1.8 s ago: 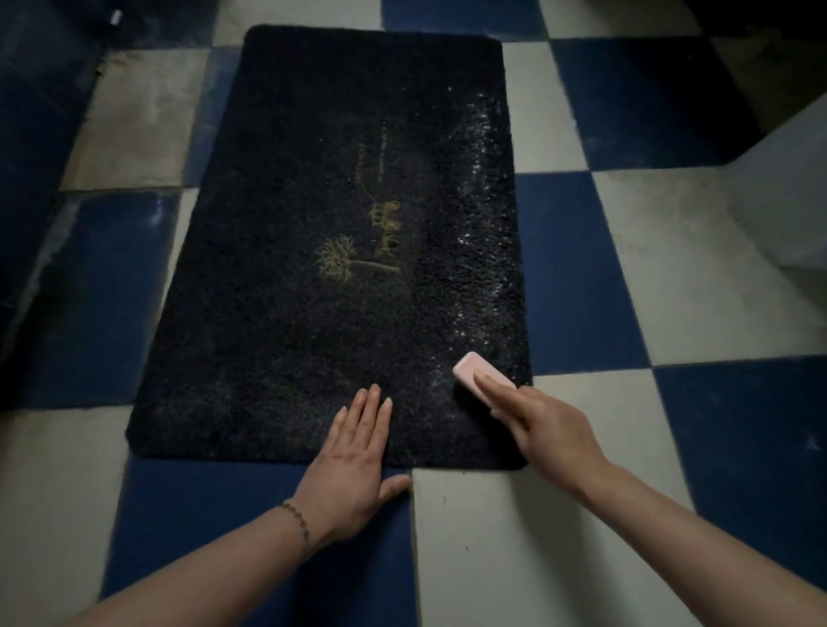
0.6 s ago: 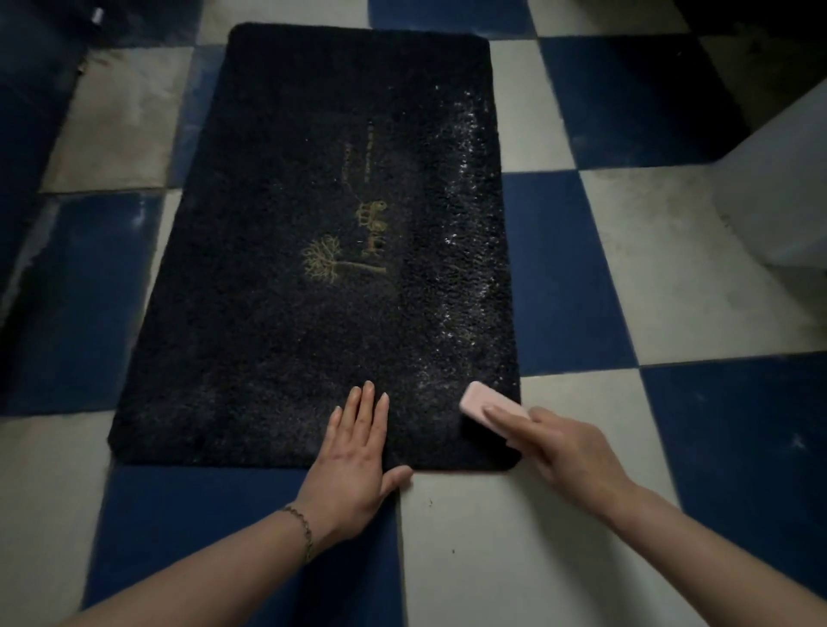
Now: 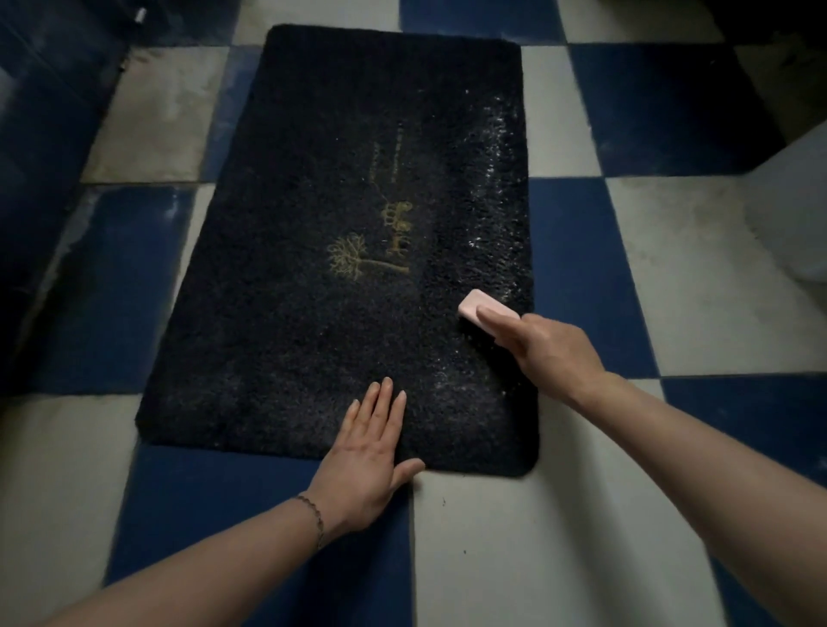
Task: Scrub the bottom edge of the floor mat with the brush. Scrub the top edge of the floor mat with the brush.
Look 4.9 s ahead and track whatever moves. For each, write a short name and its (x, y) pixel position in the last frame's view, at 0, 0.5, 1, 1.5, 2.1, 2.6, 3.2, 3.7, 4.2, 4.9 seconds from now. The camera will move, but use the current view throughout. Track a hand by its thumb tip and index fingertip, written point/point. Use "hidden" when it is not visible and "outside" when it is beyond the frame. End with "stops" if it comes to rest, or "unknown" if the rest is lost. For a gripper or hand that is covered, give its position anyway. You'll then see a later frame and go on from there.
pink scrub brush: (490, 314) (525, 391) (442, 444) (414, 476) (438, 468) (484, 404) (481, 445) (414, 423) (456, 415) (476, 400)
black floor mat with gold tree and carriage design: (367, 228) (491, 259) (490, 255) (490, 255) (490, 255) (490, 255) (490, 255) (470, 228) stops
left hand: (422, 464)/(399, 389) (375, 421)/(381, 364) (419, 506)/(386, 415) (413, 500)/(385, 429) (413, 496)/(382, 424) (414, 493)/(381, 425) (414, 492)/(384, 421) (393, 475)/(351, 389) (394, 474)/(352, 388) (417, 477)/(370, 384)
right hand: (498, 335)/(479, 307) (526, 426)/(516, 384) (465, 476)/(435, 440) (433, 513)/(403, 480) (453, 507)/(429, 467) (492, 444)/(475, 402) (494, 480)/(473, 439) (426, 459)/(404, 420) (472, 449)/(450, 407) (485, 434)/(467, 390)

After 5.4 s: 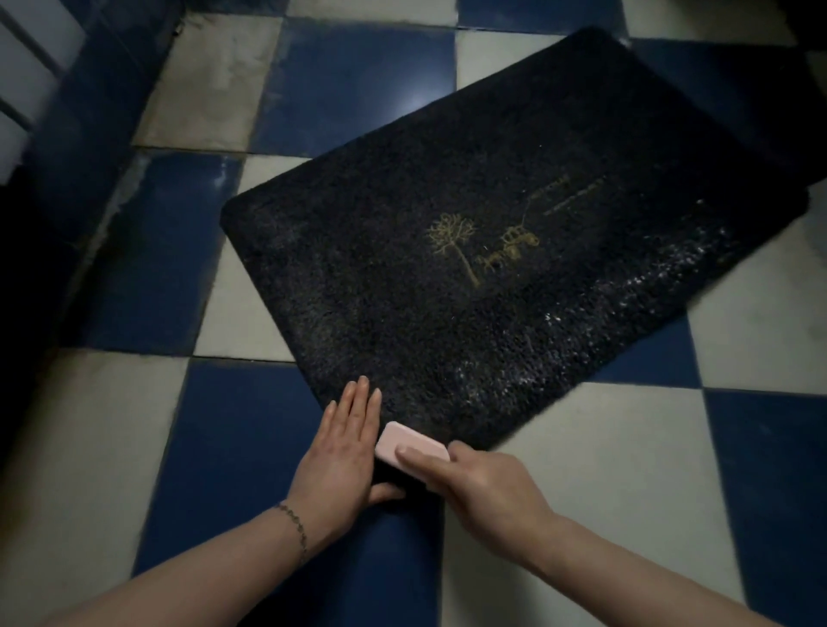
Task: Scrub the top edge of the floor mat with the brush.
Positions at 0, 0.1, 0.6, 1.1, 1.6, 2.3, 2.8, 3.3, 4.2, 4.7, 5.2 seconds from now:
pink scrub brush: (413, 451) (432, 431) (420, 452) (472, 376) (453, 391) (468, 366) (428, 470) (508, 381) (445, 430) (523, 378) (417, 449)
black floor mat with gold tree and carriage design: (507, 237) (507, 238) (507, 238) (507, 238) (507, 238) (507, 238) (507, 238) (507, 238) (507, 238) (507, 238) (483, 257)
left hand: (404, 499)/(364, 403) (406, 499)/(364, 406) (416, 483)/(375, 370) (413, 482)/(372, 373) (414, 482)/(374, 373) (414, 482)/(374, 373) (427, 491)/(395, 377) (434, 480)/(398, 374) (419, 484)/(385, 381) (419, 483)/(385, 379) (419, 472)/(378, 384)
right hand: (438, 485)/(404, 451) (462, 461)/(421, 428) (442, 486)/(410, 449) (481, 408)/(462, 373) (467, 416)/(446, 384) (480, 395)/(462, 363) (443, 502)/(415, 472) (510, 415)/(496, 378) (461, 467)/(437, 430) (530, 409)/(514, 372) (436, 478)/(407, 446)

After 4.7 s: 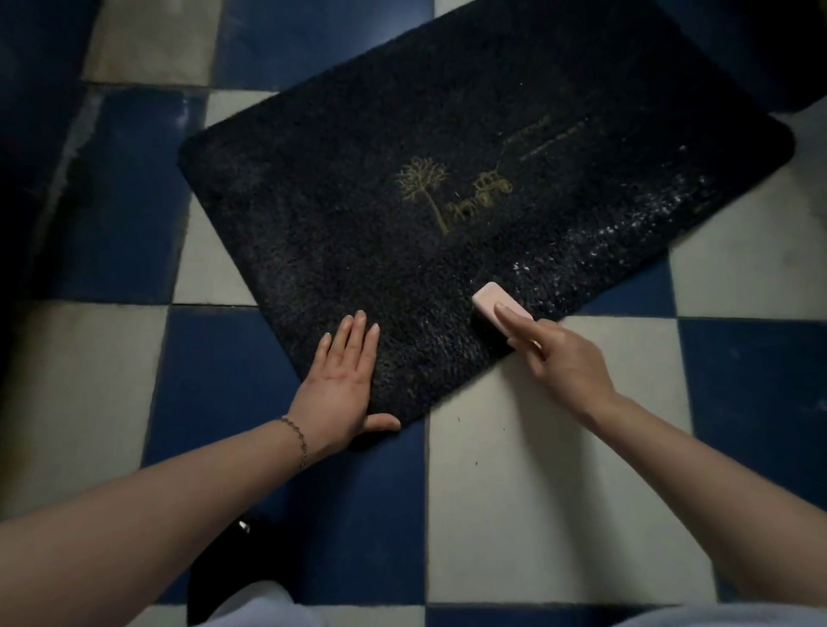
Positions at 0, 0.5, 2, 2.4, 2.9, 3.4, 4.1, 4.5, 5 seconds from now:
pink scrub brush: (503, 312) (400, 381) (407, 350) (449, 305) (382, 338) (389, 334) (422, 319) (447, 326) (465, 299)
black floor mat with gold tree and carriage design: (481, 181) (462, 191) (456, 187) stops
left hand: (404, 415)/(367, 318) (404, 406)/(360, 323) (391, 395)/(335, 311) (389, 404)/(342, 324) (392, 407)/(346, 323) (389, 406)/(345, 321) (392, 407)/(347, 322) (390, 405)/(346, 321) (390, 425)/(357, 326)
right hand: (510, 341)/(494, 305) (419, 406)/(390, 378) (426, 377)/(399, 345) (456, 336)/(439, 301) (385, 374)/(373, 333) (385, 375)/(380, 333) (416, 356)/(414, 314) (447, 356)/(450, 315) (454, 330)/(458, 291)

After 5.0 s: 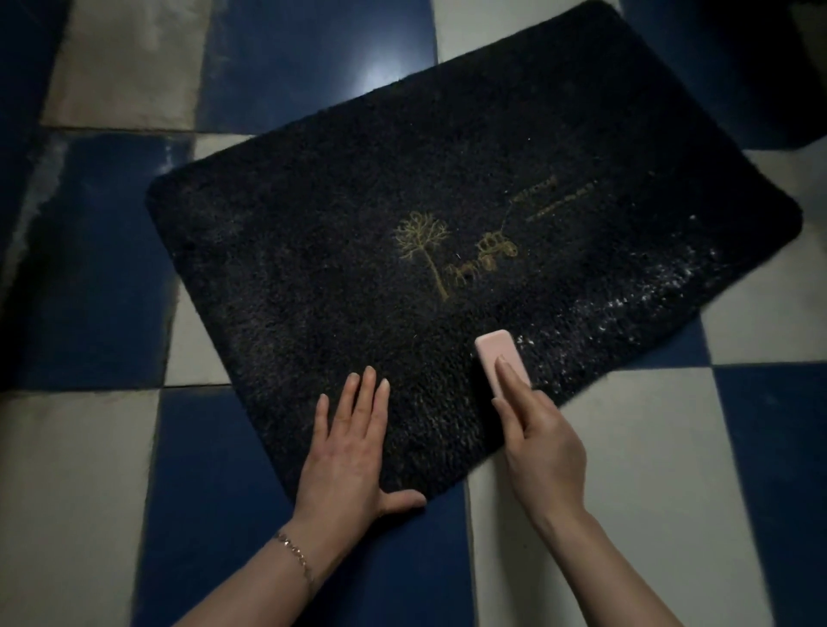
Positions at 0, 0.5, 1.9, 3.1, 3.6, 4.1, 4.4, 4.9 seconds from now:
pink scrub brush: (504, 366) (482, 377) (421, 402) (437, 400) (378, 427) (450, 399) (360, 391) (472, 357)
black floor mat with gold tree and carriage design: (483, 240) (483, 240) (465, 248) (428, 245) stops
left hand: (427, 511)/(378, 393) (426, 499)/(375, 392) (380, 445)/(345, 388) (334, 428)/(309, 379) (366, 439)/(339, 386) (372, 438)/(336, 385) (371, 453)/(333, 386) (383, 444)/(330, 380)
right hand: (493, 400)/(496, 358) (479, 414)/(476, 370) (413, 440)/(409, 393) (436, 441)/(432, 393) (378, 468)/(367, 417) (447, 437)/(447, 393) (360, 432)/(348, 382) (468, 389)/(465, 346)

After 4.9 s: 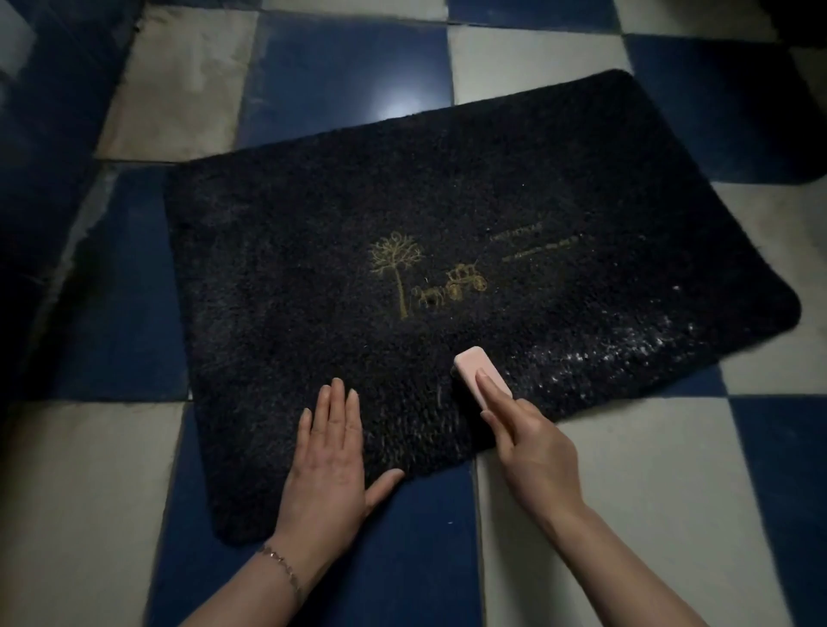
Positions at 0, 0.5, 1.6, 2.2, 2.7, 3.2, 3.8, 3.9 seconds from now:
pink scrub brush: (485, 380) (412, 429) (474, 414) (443, 410) (379, 406) (489, 380) (435, 410) (471, 385)
left hand: (395, 465)/(345, 400) (402, 477)/(348, 402) (350, 462)/(322, 405) (366, 467)/(333, 408) (385, 459)/(348, 403) (386, 459)/(346, 403) (395, 465)/(355, 403) (395, 465)/(355, 402)
right hand: (480, 412)/(477, 369) (425, 473)/(404, 428) (477, 465)/(467, 401) (452, 454)/(439, 401) (379, 441)/(363, 395) (484, 418)/(480, 376) (433, 447)/(433, 399) (463, 420)/(465, 377)

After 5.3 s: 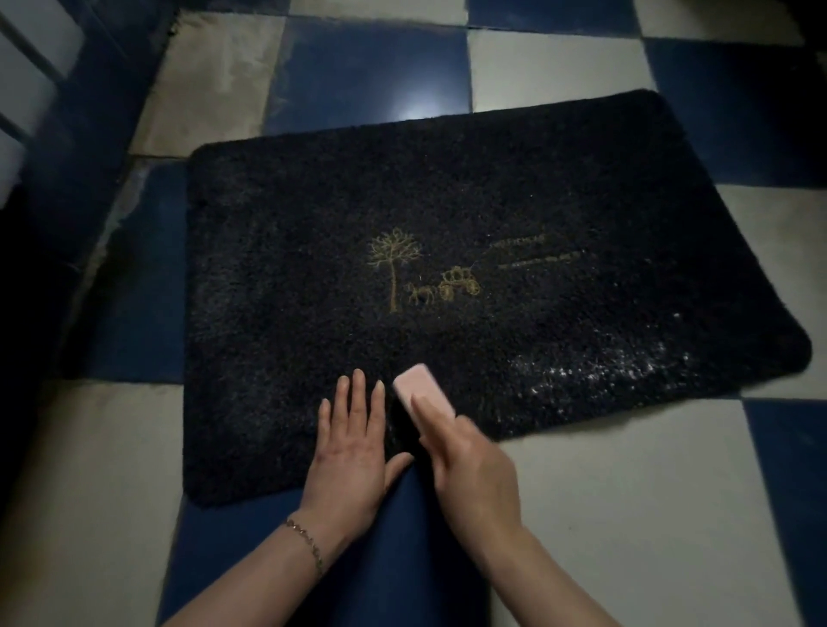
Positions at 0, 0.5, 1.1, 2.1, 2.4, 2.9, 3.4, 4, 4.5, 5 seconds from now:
pink scrub brush: (425, 399) (496, 370) (501, 366) (559, 404) (461, 407) (532, 412) (402, 403) (412, 401) (477, 388) (476, 377)
black floor mat with gold tree and carriage design: (451, 269) (451, 269) (451, 269) (451, 269) (451, 269) (446, 271) (420, 272) stops
left hand: (401, 449)/(370, 389) (408, 437)/(380, 385) (445, 438)/(435, 379) (451, 440)/(424, 378) (444, 443)/(425, 380) (444, 427)/(416, 373) (379, 425)/(367, 371) (391, 433)/(381, 377) (402, 432)/(374, 377) (419, 435)/(383, 376)
right hand: (420, 439)/(412, 396) (491, 404)/(492, 361) (495, 397)/(494, 355) (552, 443)/(555, 397) (458, 446)/(455, 398) (521, 450)/(528, 402) (393, 440)/(390, 394) (408, 438)/(402, 391) (473, 424)/(471, 378) (474, 414)/(471, 366)

